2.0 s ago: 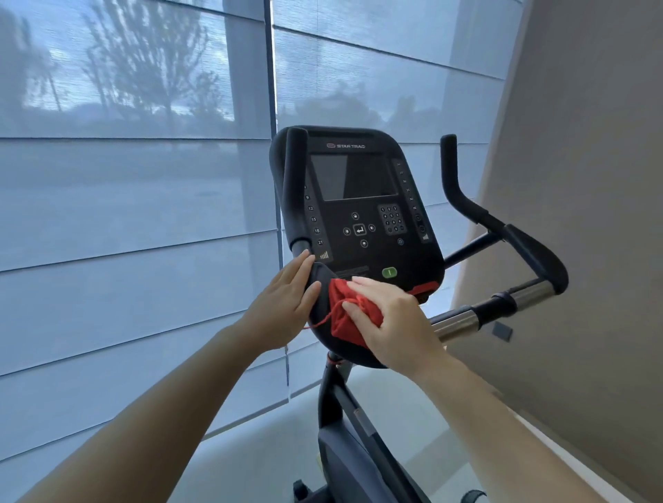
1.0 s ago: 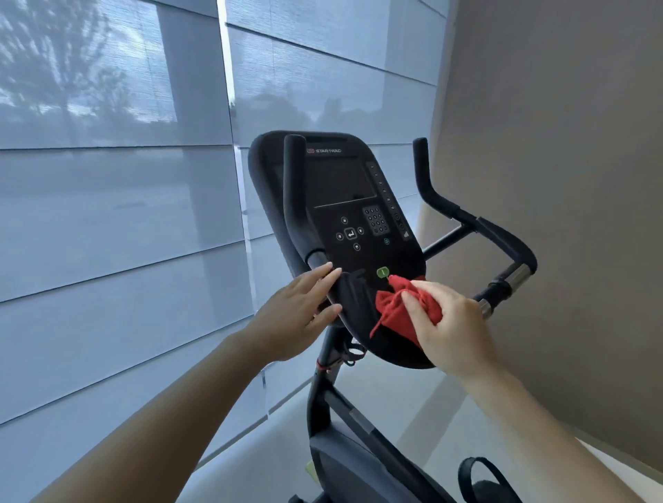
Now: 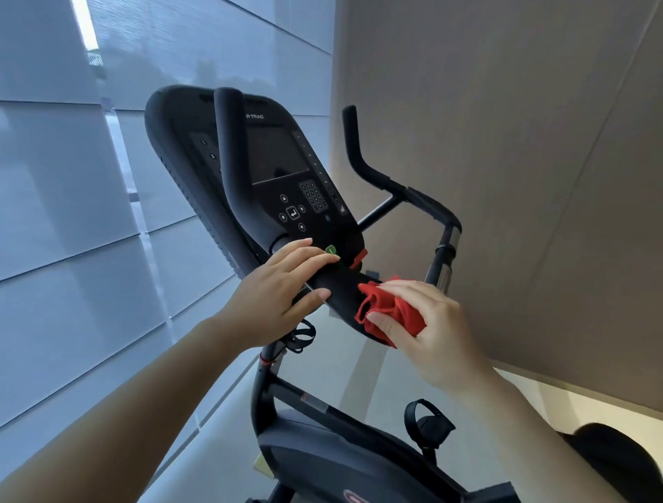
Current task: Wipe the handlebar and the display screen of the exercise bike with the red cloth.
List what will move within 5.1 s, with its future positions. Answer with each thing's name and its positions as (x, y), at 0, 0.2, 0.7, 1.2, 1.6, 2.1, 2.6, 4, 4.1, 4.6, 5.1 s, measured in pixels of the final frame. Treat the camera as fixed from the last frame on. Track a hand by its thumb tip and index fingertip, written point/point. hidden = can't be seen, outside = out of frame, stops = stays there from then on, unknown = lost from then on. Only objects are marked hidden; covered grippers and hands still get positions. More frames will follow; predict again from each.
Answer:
red cloth: (391, 311) (384, 295) (274, 213) (260, 221) (268, 233) (266, 239) (275, 256) (375, 329) (386, 333) (424, 327) (440, 303)
left hand: (328, 287)/(337, 255) (325, 287)/(339, 252) (221, 240)/(240, 198) (204, 235)/(218, 203) (210, 243)/(224, 201) (218, 249)/(229, 209) (206, 241)/(230, 207) (338, 295)/(339, 258) (362, 288)/(355, 252) (403, 247)/(387, 235) (417, 224)/(404, 223)
right hand: (370, 311)/(373, 287) (366, 287)/(374, 278) (259, 203)/(276, 195) (241, 216)/(270, 193) (249, 232)/(277, 205) (249, 241)/(274, 222) (273, 270)/(279, 234) (368, 347)/(363, 302) (386, 353)/(379, 311) (428, 324)/(411, 298) (432, 293)/(415, 287)

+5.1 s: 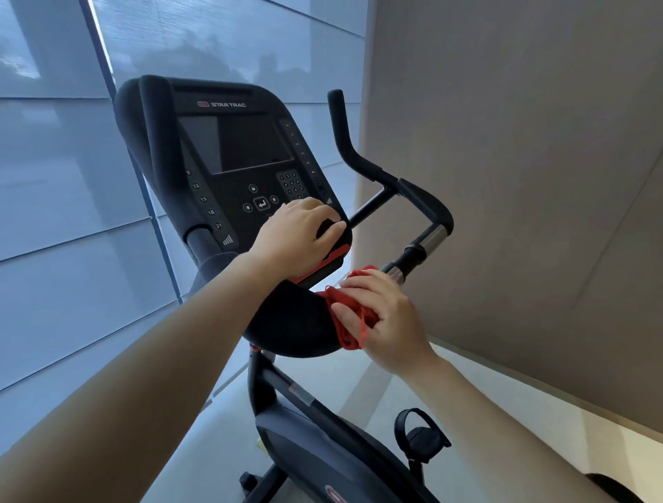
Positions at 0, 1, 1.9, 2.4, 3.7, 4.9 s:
red cloth: (350, 311) (388, 280) (385, 279) (405, 263) (417, 255) (415, 258)
left hand: (342, 220)/(339, 219) (328, 237)/(322, 240) (341, 242)/(340, 242) (421, 255)/(395, 237) (426, 246)/(404, 239) (427, 248)/(394, 241)
right hand: (335, 300)/(332, 291) (386, 261)/(379, 274) (387, 309)/(356, 256) (432, 293)/(398, 240) (424, 257)/(413, 240) (424, 257)/(412, 238)

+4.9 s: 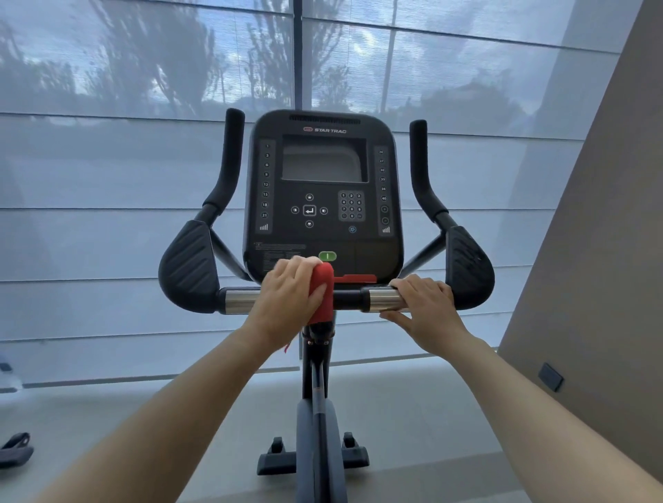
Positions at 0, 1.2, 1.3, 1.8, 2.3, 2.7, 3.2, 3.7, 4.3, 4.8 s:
red cloth: (320, 289) (351, 291) (364, 287) (414, 295) (418, 295) (421, 296) (435, 294) (413, 296) (401, 294) (435, 293)
left hand: (324, 282)/(319, 266) (363, 297)/(355, 272) (380, 296)/(370, 268) (432, 313)/(411, 279) (440, 306)/(414, 278) (448, 305)/(411, 278) (459, 299)/(430, 274) (440, 301)/(406, 277) (429, 296)/(398, 275) (459, 298)/(438, 275)
right hand: (383, 309)/(391, 285) (391, 313)/(404, 274) (416, 314)/(429, 268) (463, 314)/(465, 266) (472, 307)/(458, 264) (466, 304)/(456, 266) (472, 270)/(445, 245) (471, 273)/(443, 252) stops

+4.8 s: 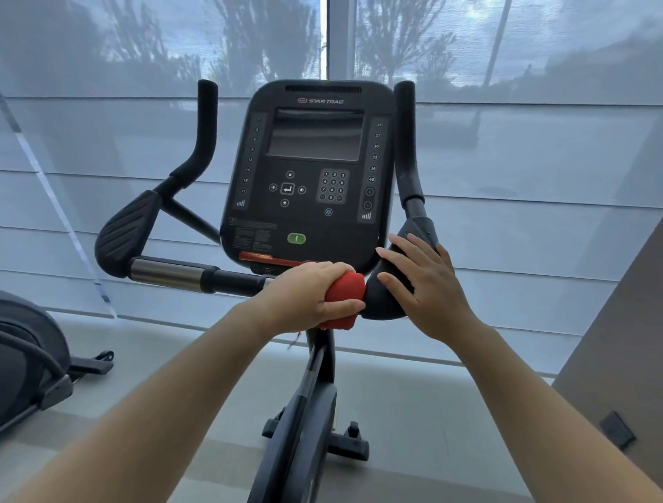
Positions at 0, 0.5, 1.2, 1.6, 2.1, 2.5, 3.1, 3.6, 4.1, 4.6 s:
red cloth: (343, 294) (315, 292) (241, 277) (212, 274) (248, 283) (297, 282) (322, 294) (354, 290) (405, 266) (412, 279)
left hand: (364, 303)/(359, 273) (334, 300)/(324, 268) (255, 285)/(249, 257) (224, 272)/(224, 255) (261, 287)/(259, 263) (309, 276)/(311, 263) (338, 296)/(328, 272) (365, 273)/(360, 262) (413, 240)/(388, 233) (434, 271)/(395, 251)
right hand: (384, 270)/(377, 246) (387, 260)/(376, 243) (330, 278)/(329, 260) (329, 277)/(328, 262) (341, 274)/(338, 261) (388, 262)/(378, 240) (393, 262)/(380, 241) (462, 254)/(443, 233) (487, 261)/(465, 241) (463, 263)/(441, 240)

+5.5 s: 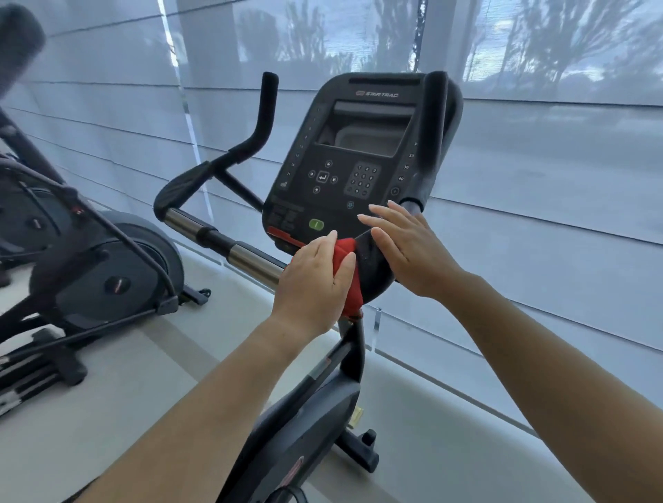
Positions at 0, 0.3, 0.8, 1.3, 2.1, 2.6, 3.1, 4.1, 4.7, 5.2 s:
red cloth: (345, 270) (349, 254) (359, 253) (369, 247) (384, 233) (390, 236) (407, 228) (369, 249) stops
left hand: (349, 250)/(337, 225) (350, 225)/(342, 209) (363, 235)/(361, 224) (375, 220)/(372, 206) (396, 217)/(380, 208) (410, 227)/(385, 211) (428, 226)/(401, 195) (320, 220)/(323, 240) (317, 220)/(325, 235) (317, 220)/(327, 235)
right hand: (375, 226)/(357, 213) (395, 205)/(366, 199) (397, 196)/(369, 200) (402, 182)/(380, 189) (408, 185)/(394, 198) (412, 184)/(396, 199) (424, 168)/(394, 177) (362, 239)/(356, 240) (358, 243)/(356, 244) (362, 251)/(354, 244)

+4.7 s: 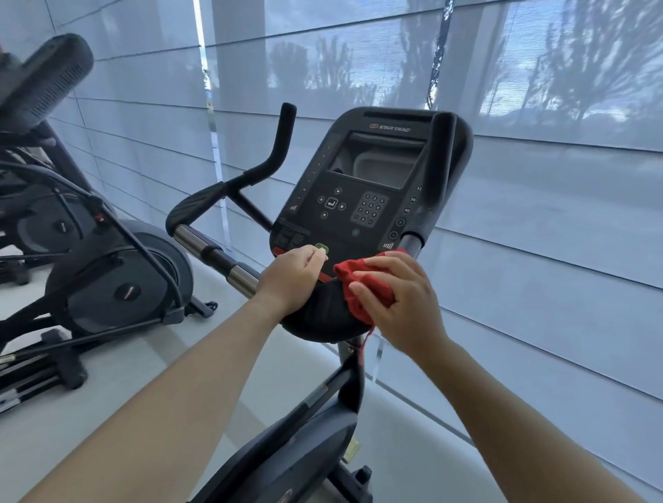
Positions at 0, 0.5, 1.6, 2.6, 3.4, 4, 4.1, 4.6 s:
red cloth: (365, 286) (366, 282) (380, 260) (379, 264) (435, 186) (421, 198) (420, 198) (416, 210)
left hand: (318, 248)/(325, 263) (317, 249)/(328, 263) (316, 248)/(327, 259) (322, 247)/(326, 260) (364, 197)/(364, 207) (385, 224)/(386, 198) stops
right hand: (354, 277)/(354, 276) (357, 285)/(351, 276) (377, 251)/(371, 231) (366, 259)/(370, 243) (433, 178)/(431, 174) (410, 204)/(409, 192) (408, 204)/(409, 191) (414, 209)/(434, 188)

